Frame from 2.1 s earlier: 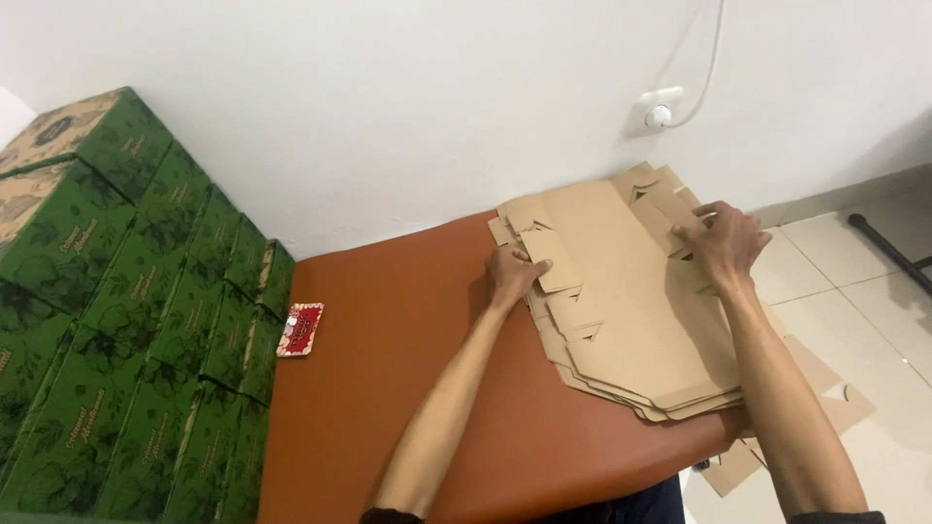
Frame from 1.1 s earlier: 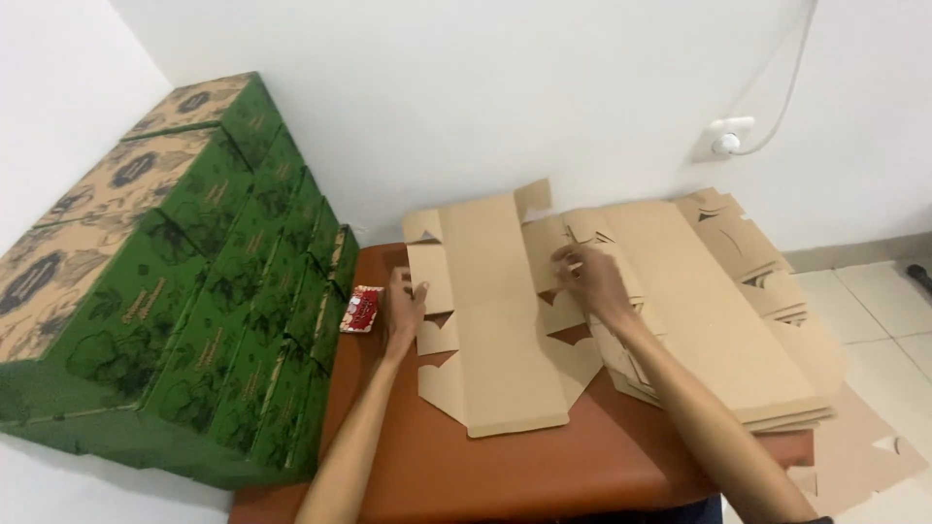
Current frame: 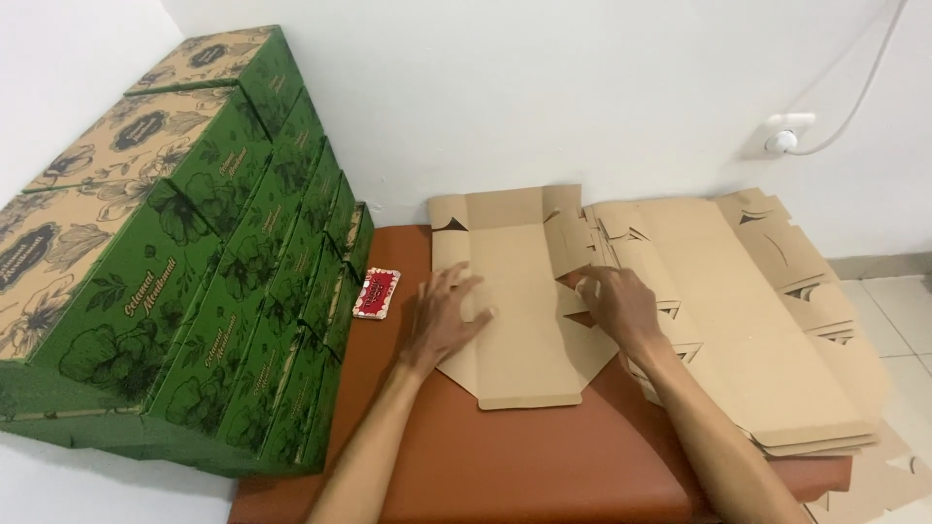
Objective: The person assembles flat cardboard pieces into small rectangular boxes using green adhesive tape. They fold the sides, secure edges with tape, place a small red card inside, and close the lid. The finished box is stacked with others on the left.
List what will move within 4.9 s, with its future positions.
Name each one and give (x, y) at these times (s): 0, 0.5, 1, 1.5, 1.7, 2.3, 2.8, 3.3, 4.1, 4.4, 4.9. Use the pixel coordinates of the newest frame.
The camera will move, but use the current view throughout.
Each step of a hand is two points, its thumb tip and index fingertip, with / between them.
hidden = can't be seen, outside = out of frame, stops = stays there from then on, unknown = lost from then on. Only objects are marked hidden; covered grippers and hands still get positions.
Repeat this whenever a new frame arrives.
left hand: (492, 311)/(483, 281) (503, 330)/(489, 291) (503, 331)/(489, 292) (466, 299)/(454, 313) (455, 296)/(437, 325) (500, 361)/(505, 342) (527, 373)/(525, 322) (459, 362)/(472, 355) (491, 394)/(481, 370) stops
right hand: (583, 289)/(571, 282) (576, 292)/(585, 269) (543, 357)/(533, 335) (542, 352)/(537, 331) (547, 347)/(537, 332) (546, 346)/(537, 333) (527, 350)/(536, 322) (582, 348)/(567, 337) (553, 385)/(552, 352) (550, 390)/(551, 352) (536, 329)/(540, 311)

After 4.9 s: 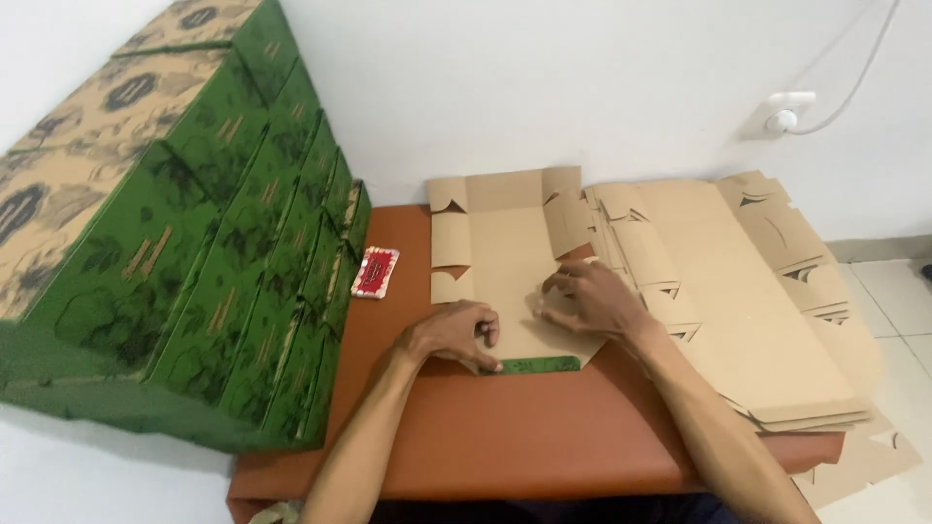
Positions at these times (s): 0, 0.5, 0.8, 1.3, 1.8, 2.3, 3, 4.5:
left hand: (495, 371)/(484, 346) (495, 372)/(486, 347) (498, 373)/(488, 348) (496, 373)/(488, 348) (496, 372)/(487, 347) (493, 370)/(486, 346) (497, 348)/(494, 334) (496, 299)/(499, 294)
right hand: (536, 308)/(540, 291) (555, 272)/(556, 259) (553, 267)/(554, 254) (567, 257)/(572, 257) (578, 279)/(581, 257) (551, 268)/(551, 249) (536, 292)/(531, 288) (540, 296)/(530, 288)

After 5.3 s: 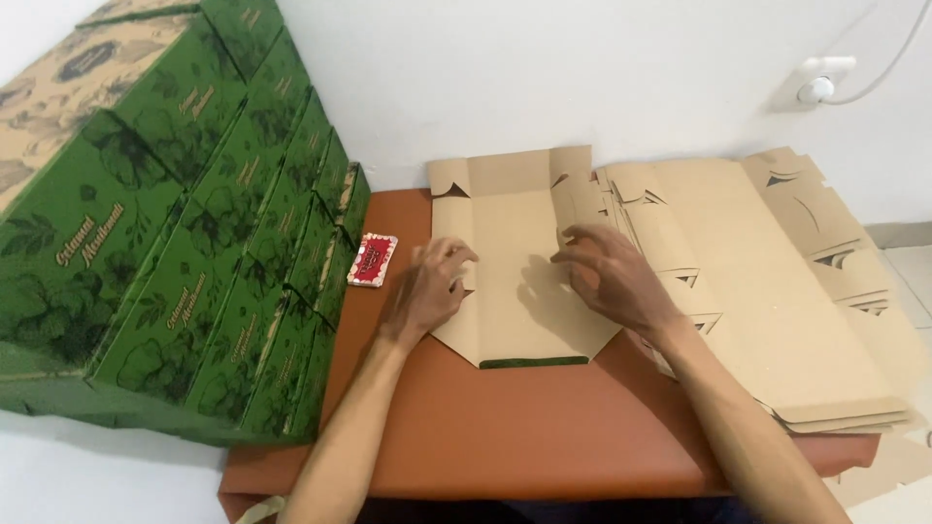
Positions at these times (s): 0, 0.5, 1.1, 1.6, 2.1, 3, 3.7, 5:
green and brown cardboard box blank: (518, 261) (523, 261) (522, 259) (521, 252) (517, 250) (529, 235) (508, 239) (512, 251)
left hand: (452, 288)/(474, 267) (491, 329)/(506, 301) (492, 283)/(490, 275) (479, 274)/(465, 249) (471, 266)/(455, 260) (461, 273)/(445, 234) (458, 255)/(422, 222) (491, 281)/(488, 252)
right hand: (573, 273)/(555, 261) (579, 290)/(573, 278) (589, 280)/(553, 274) (567, 264)/(580, 255) (577, 254)/(591, 231) (605, 228)/(638, 172) (567, 247)/(570, 218) (533, 281)/(532, 254)

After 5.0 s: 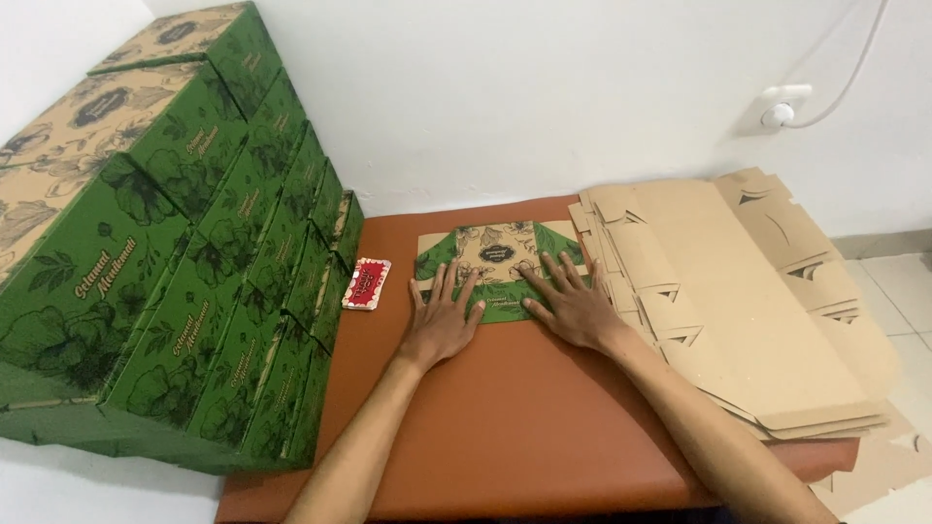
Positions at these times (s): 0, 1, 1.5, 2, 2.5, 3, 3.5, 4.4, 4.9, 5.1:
green and brown cardboard box blank: (501, 271) (504, 285) (504, 280) (506, 285) (509, 294) (509, 296) (509, 295) (507, 297) (502, 298) (493, 303)
left hand: (482, 301)/(478, 272) (477, 296)/(441, 257) (467, 299)/(435, 248) (453, 295)/(461, 281) (427, 338)/(471, 315) (494, 324)/(477, 296) (502, 335)/(492, 300) (495, 353)/(491, 303) (485, 329)/(475, 300) (492, 325)/(471, 295)
right hand: (523, 300)/(521, 273) (538, 300)/(537, 281) (551, 289)/(561, 222) (560, 281)/(553, 265) (616, 327)/(536, 313) (550, 312)/(538, 308) (516, 322)/(527, 304) (529, 300)/(527, 282) (525, 303)/(527, 290) (516, 320)/(520, 313)

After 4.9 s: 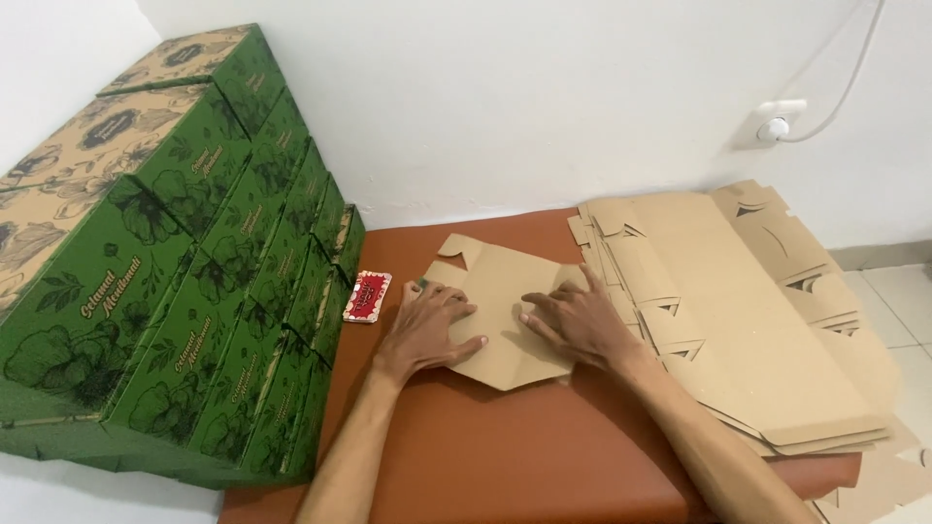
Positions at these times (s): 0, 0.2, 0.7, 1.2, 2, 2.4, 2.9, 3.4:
green and brown cardboard box blank: (502, 310) (493, 315) (498, 330) (498, 352) (490, 309) (492, 300) stops
left hand: (485, 341)/(476, 312) (492, 338)/(471, 308) (503, 362)/(486, 307) (467, 372)/(508, 332) (470, 317)/(465, 290) (481, 324)/(471, 295) (486, 337)/(472, 295) (486, 333)/(471, 290)
right hand: (525, 315)/(527, 302) (515, 332)/(520, 325) (522, 333)/(517, 329) (519, 345)/(505, 319) (509, 363)/(506, 321) (516, 352)/(514, 313) (559, 307)/(580, 312) (515, 347)/(519, 343)

